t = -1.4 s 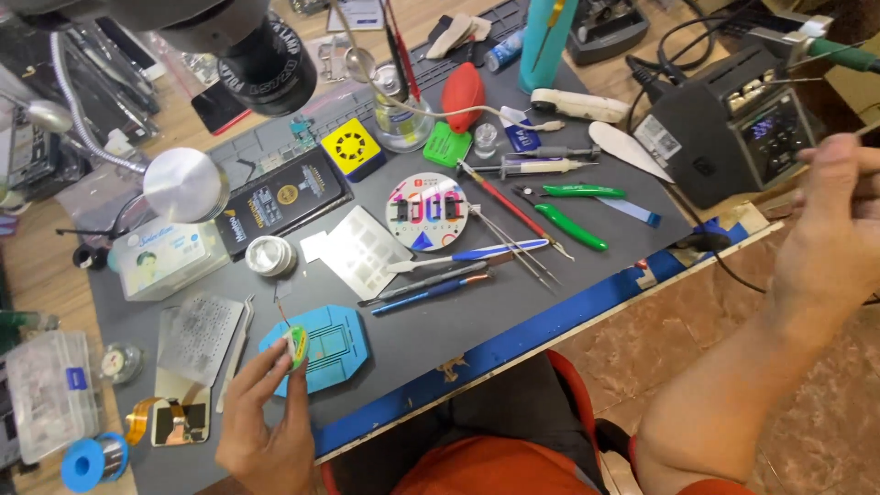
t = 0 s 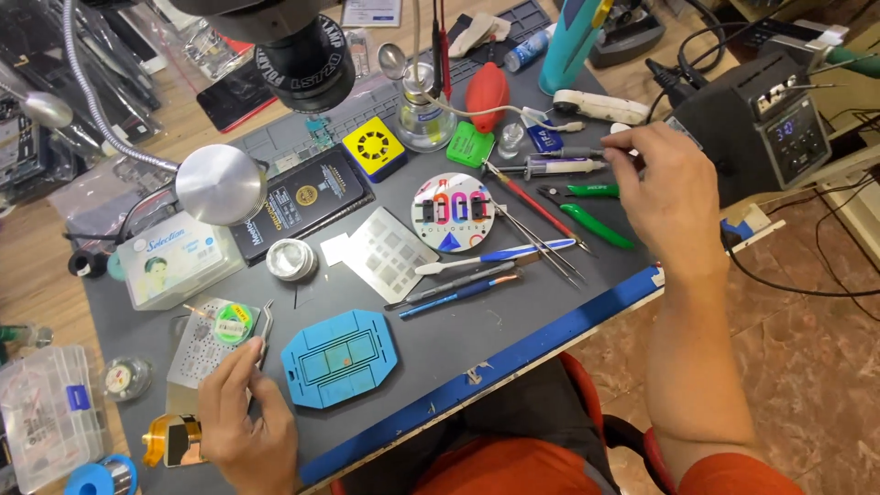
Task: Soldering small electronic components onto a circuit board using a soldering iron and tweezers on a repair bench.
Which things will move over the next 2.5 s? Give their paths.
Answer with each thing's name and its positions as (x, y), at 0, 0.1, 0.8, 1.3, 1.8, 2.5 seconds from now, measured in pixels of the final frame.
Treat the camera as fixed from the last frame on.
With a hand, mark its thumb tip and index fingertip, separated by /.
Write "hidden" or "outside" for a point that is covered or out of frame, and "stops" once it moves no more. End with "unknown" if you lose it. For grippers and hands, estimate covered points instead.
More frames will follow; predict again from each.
left hand: (252, 368)/(255, 344) (264, 363)/(259, 344) (303, 361)/(290, 336) (305, 368)/(299, 344) (312, 376)/(308, 349) (356, 390)/(304, 325)
right hand: (613, 153)/(607, 147) (612, 145)/(605, 138) (620, 222)/(611, 217) (571, 276)/(562, 265) (580, 259)/(573, 250) (474, 291)/(466, 282)

